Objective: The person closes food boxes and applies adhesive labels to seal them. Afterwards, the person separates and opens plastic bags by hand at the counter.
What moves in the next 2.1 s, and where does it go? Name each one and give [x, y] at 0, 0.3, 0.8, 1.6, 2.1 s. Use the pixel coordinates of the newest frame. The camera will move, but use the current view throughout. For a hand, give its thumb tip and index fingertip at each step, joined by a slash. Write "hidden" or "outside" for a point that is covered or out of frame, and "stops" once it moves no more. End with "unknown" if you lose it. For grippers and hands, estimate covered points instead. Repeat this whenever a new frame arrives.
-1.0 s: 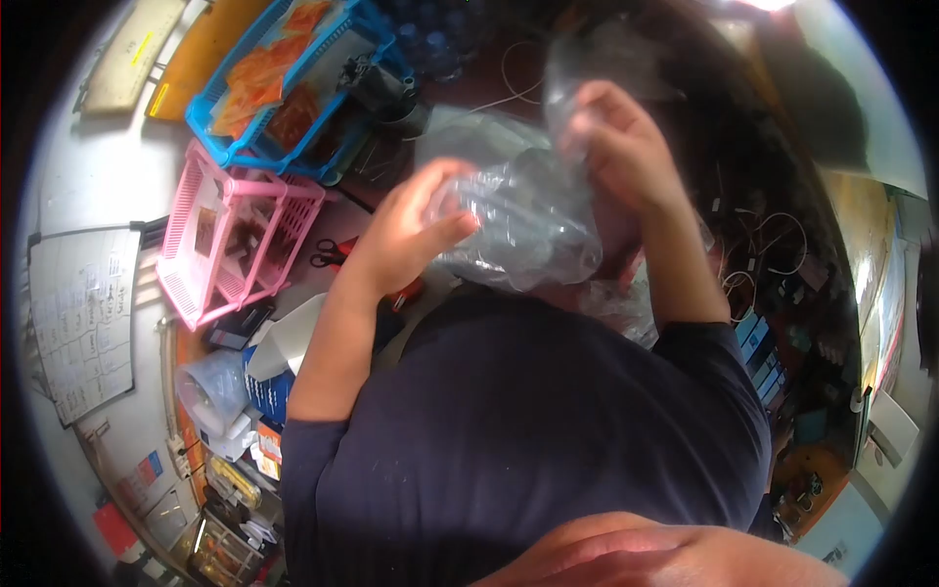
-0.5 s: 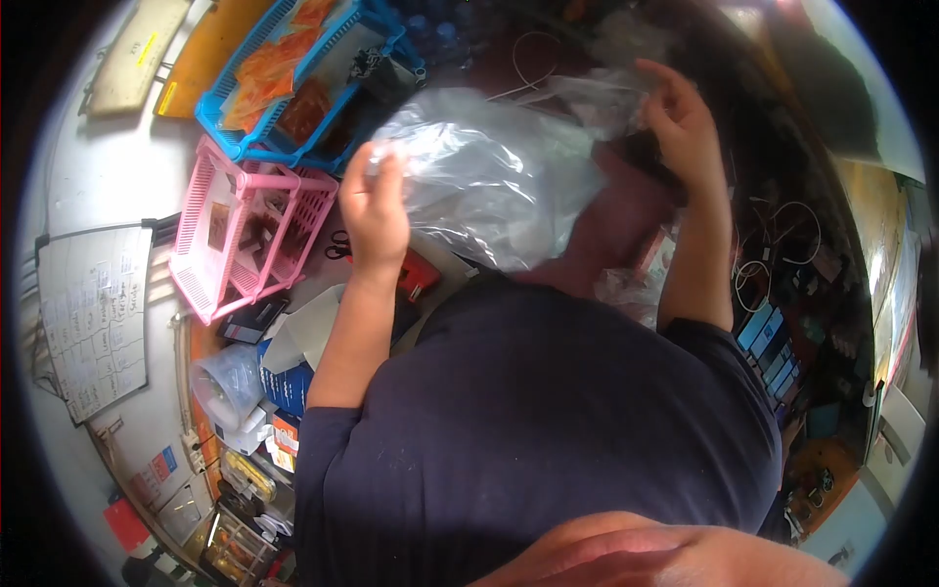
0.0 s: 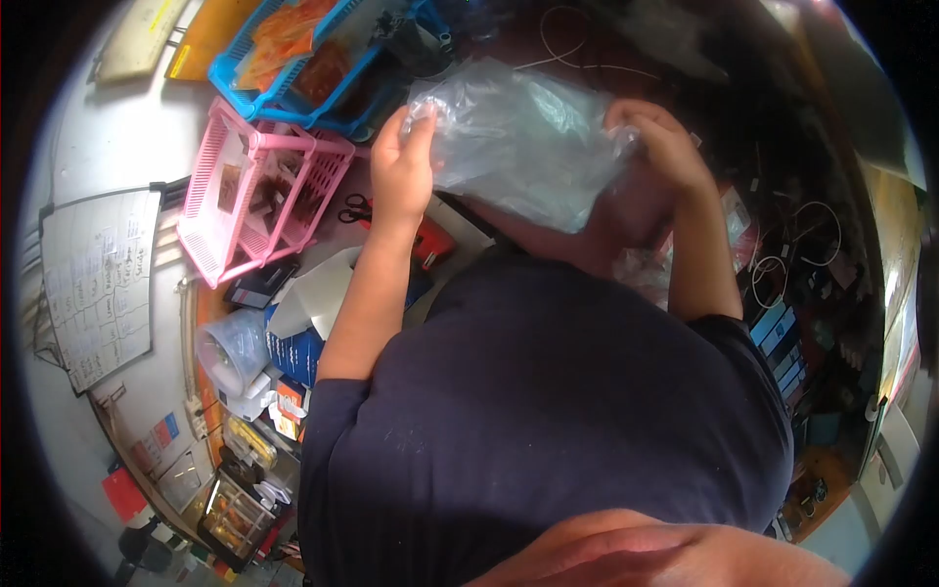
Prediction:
large clear plastic bag: [521, 144] [536, 128] [537, 173] [549, 179] [509, 178]
left hand: [434, 112]/[444, 112] [562, 196]/[564, 181] [481, 142]/[496, 139] [516, 184]/[501, 145] [456, 186]/[445, 140]
right hand: [615, 131]/[594, 133] [515, 121]/[503, 97] [519, 176]/[524, 168] [635, 46]/[636, 42] [619, 23]/[625, 4]

